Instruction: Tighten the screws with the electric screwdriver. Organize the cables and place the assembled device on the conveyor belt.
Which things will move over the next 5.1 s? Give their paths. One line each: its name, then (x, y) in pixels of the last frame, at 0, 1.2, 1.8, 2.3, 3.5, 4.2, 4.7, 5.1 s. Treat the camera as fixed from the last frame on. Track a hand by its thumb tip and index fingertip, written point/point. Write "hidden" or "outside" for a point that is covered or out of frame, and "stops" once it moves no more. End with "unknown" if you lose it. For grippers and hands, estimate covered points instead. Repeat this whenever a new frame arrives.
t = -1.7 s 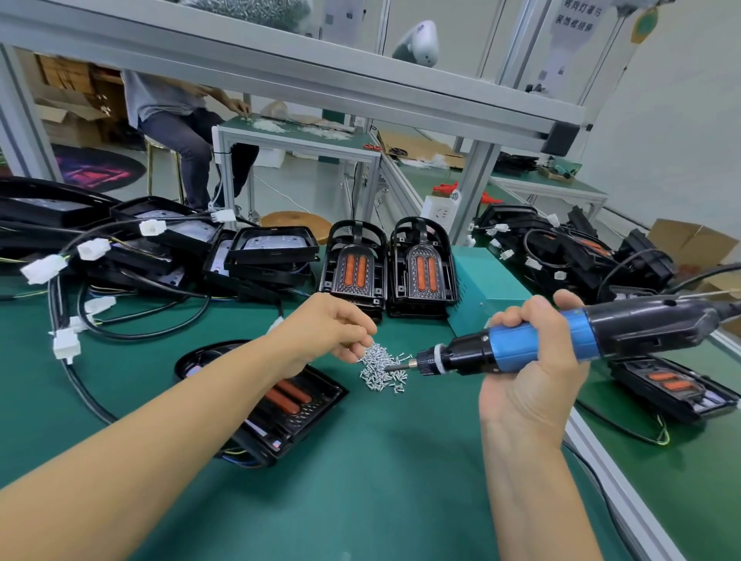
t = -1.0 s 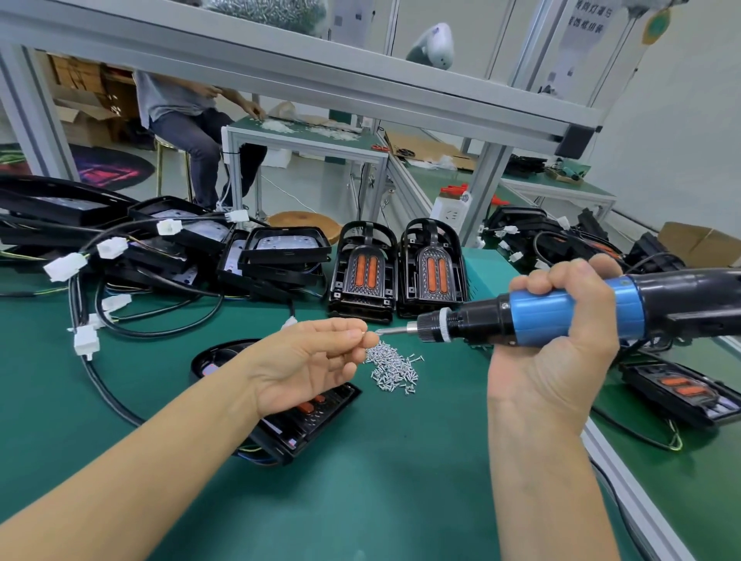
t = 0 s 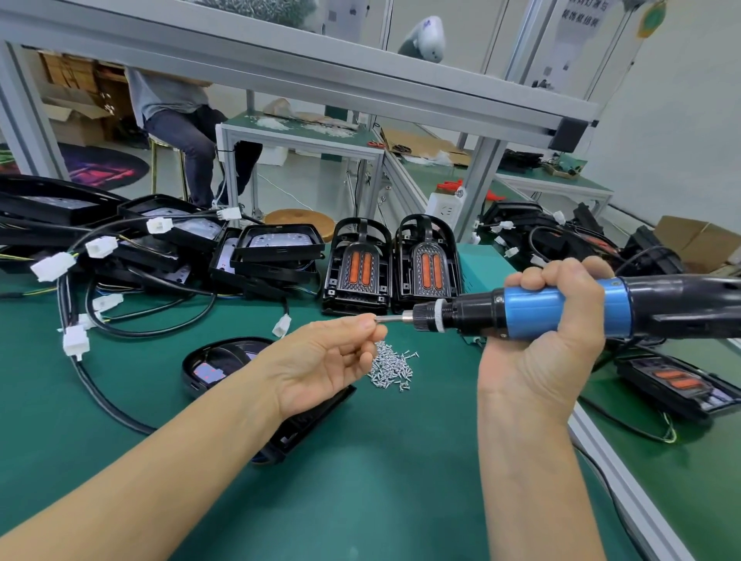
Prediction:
blue and black electric screwdriver: (573, 310) (432, 327) (370, 338) (360, 339) (465, 330) (471, 394) (470, 430) (470, 430)
black lamp assembly with orange strips and cable: (249, 382) (249, 382) (235, 403) (239, 403) (246, 405) (257, 402) (251, 400) (212, 404)
small silver screw: (377, 320) (287, 396) (263, 438) hidden hidden hidden hidden hidden
left hand: (379, 329)/(382, 326) (318, 356)/(319, 365) (237, 361)/(182, 336) (238, 362)/(183, 339) (240, 370)/(189, 341) (245, 370)/(194, 343) (243, 356)/(197, 334) (83, 325)/(24, 307)
right hand: (547, 263)/(578, 261) (428, 292)/(455, 272) (365, 315)/(386, 286) (357, 318)/(383, 300) (447, 284)/(481, 267) (445, 393)/(487, 387) (346, 381)/(385, 336) (254, 481)/(263, 389)

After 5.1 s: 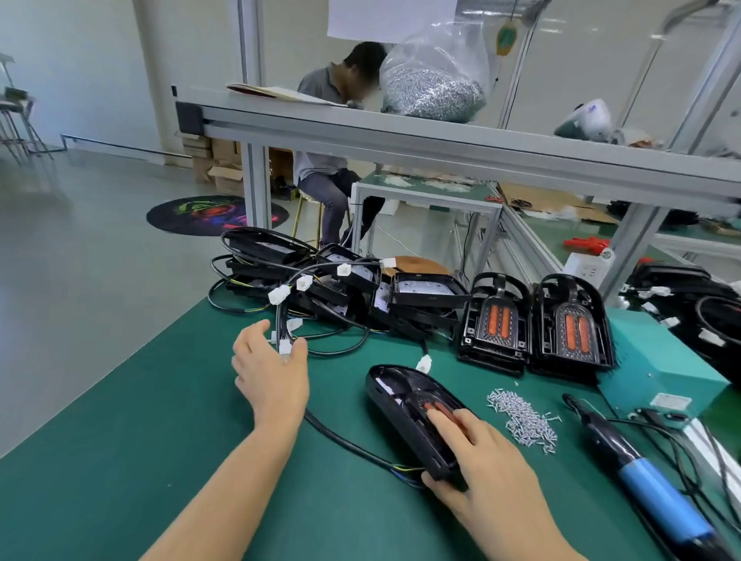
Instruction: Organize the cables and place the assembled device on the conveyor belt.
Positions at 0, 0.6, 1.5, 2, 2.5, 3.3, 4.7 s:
black lamp assembly with orange strips and cable: (419, 419) (513, 350) (443, 345) (450, 309) (443, 329) (468, 324) outside
left hand: (297, 340)/(264, 321) (293, 339)/(288, 323) (372, 313)/(386, 288) (444, 318)/(402, 279) (427, 295)/(434, 290) (456, 292)/(473, 284) outside
right hand: (412, 502)/(421, 419) (544, 383)/(523, 368) (451, 402)/(449, 366) (462, 382)/(439, 336) (552, 316)/(583, 227) (549, 334)/(530, 334) outside

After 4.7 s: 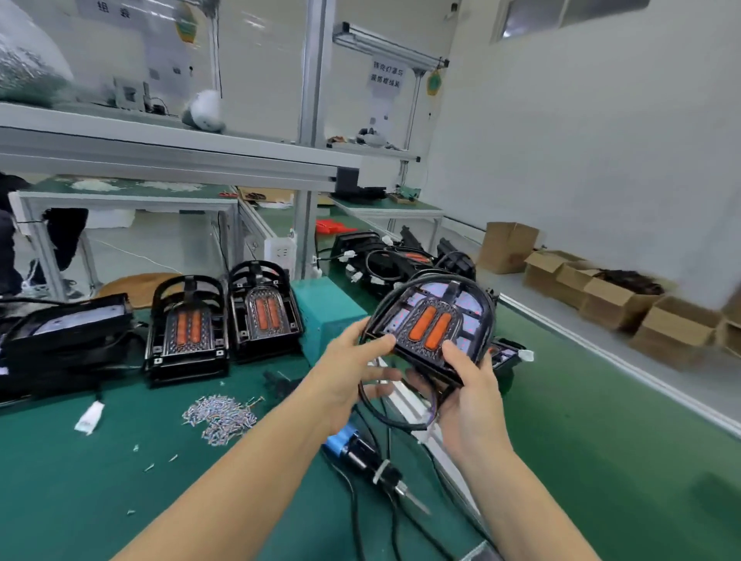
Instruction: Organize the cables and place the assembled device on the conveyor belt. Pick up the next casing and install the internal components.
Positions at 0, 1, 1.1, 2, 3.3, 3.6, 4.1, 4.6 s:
black lamp assembly with orange strips and cable: (434, 324) (538, 399) (536, 395) (528, 376) hidden hidden hidden hidden
black casing with white LED board and cable: (72, 324) (72, 324) (72, 324) (72, 324) (72, 324) (72, 324) (85, 322) (99, 267)
left hand: (394, 338)/(392, 324) (499, 436)/(483, 394) (493, 435)/(476, 388) (436, 406)/(442, 391) outside outside outside outside
right hand: (439, 345)/(449, 323) (550, 403)/(567, 422) (559, 403)/(567, 420) (504, 360)/(531, 347) (110, 395)/(145, 348) (111, 303)/(167, 293) (122, 315)/(123, 324) (147, 292)/(139, 295)

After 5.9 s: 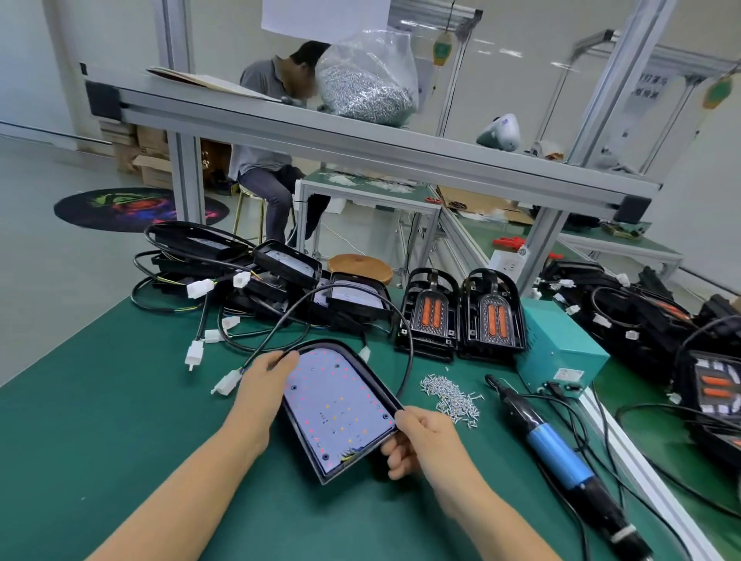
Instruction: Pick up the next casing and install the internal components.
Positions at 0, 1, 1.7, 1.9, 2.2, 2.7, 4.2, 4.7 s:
blue and black electric screwdriver: (558, 457) (558, 457) (558, 457) (558, 457) (558, 457) (558, 457) (545, 445) (544, 437)
black casing with white LED board and cable: (336, 407) (334, 409) (334, 409) (335, 409) (335, 410) (324, 420) stops
black insert frame with orange strips: (431, 311) (431, 308) (430, 309) (428, 305) (432, 286) (348, 376) (332, 426) (332, 426)
left hand: (297, 357)/(296, 355) (281, 368)/(306, 368) (281, 369)/(305, 368) (281, 369)/(304, 367) (282, 369)/(302, 366) (276, 362)/(307, 357) (253, 398)/(261, 368) (403, 406)/(410, 417)
right hand: (395, 422)/(383, 441) (456, 342)/(447, 329) (461, 338)/(446, 326) (463, 340)/(445, 327) (468, 319)/(454, 309) (411, 408)/(398, 404) (530, 446)/(545, 410) (523, 440)/(543, 430)

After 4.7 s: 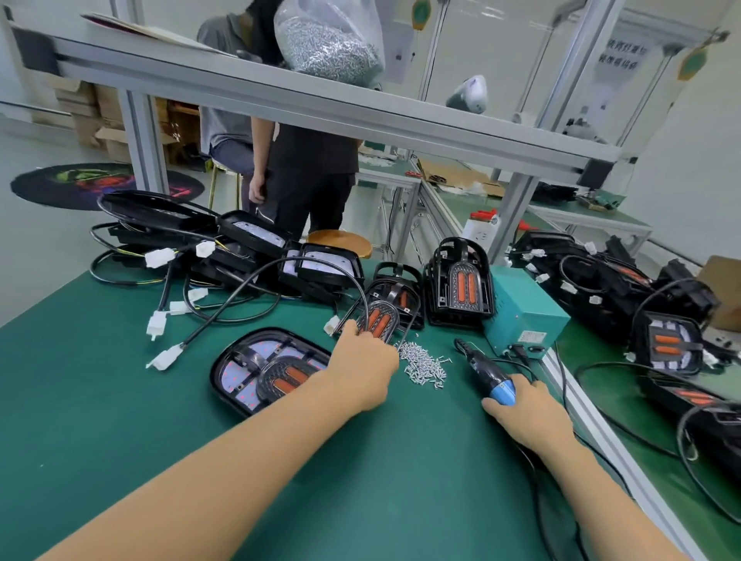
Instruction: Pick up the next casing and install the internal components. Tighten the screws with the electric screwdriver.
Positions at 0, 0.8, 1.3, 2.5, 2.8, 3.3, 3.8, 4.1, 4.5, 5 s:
blue and black electric screwdriver: (505, 393) (504, 394) (503, 394) (511, 331) (495, 288) (456, 268) (440, 264) (438, 267) (439, 273) (444, 283)
small silver screw: hidden hidden hidden (336, 319) (307, 319) (296, 319) (294, 317) (296, 320) (303, 326) (304, 329)
left hand: (369, 368)/(375, 377) (363, 383)/(368, 384) (368, 381)/(368, 388) (322, 318)/(335, 315) (294, 324)/(309, 312) (290, 328)/(298, 317) (295, 327)/(296, 315) (298, 331)/(303, 320) (301, 338)/(311, 326) (301, 340)/(309, 327)
right hand: (486, 397)/(506, 387) (487, 395)/(508, 390) (487, 395)/(508, 389) (497, 301)/(494, 286) (501, 251)/(496, 245) (469, 228)/(471, 224) (453, 226)/(453, 216) (454, 228)/(454, 218) (451, 237)/(454, 224) unknown

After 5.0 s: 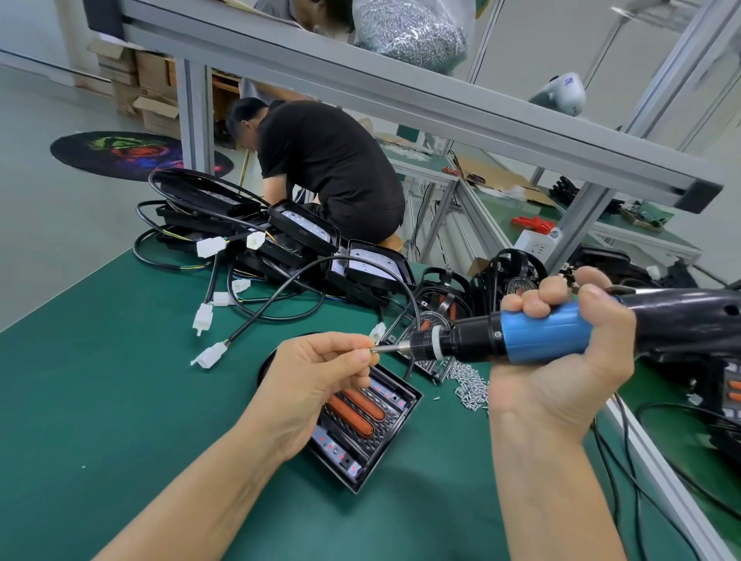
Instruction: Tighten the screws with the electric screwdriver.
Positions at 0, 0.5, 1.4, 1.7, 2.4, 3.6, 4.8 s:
blue and black electric screwdriver: (565, 324) (559, 330) (483, 303) (469, 308) (461, 293) (568, 323) (680, 416)
black casing with white LED board and cable: (351, 414) (342, 405) (356, 408) (357, 408) (358, 407) (357, 405) (314, 384)
black insert frame with orange strips: (354, 411) (350, 407) (366, 413) (368, 413) (370, 412) (366, 411) (326, 385)
small silver screw: (374, 349) (378, 354) (339, 352) (338, 353) (335, 356) hidden hidden
left hand: (371, 362)/(378, 346) (341, 382)/(274, 339) (353, 378)/(304, 325) (353, 377)/(303, 324) (356, 376)/(305, 325) (348, 376)/(305, 326) (424, 370)/(430, 380)

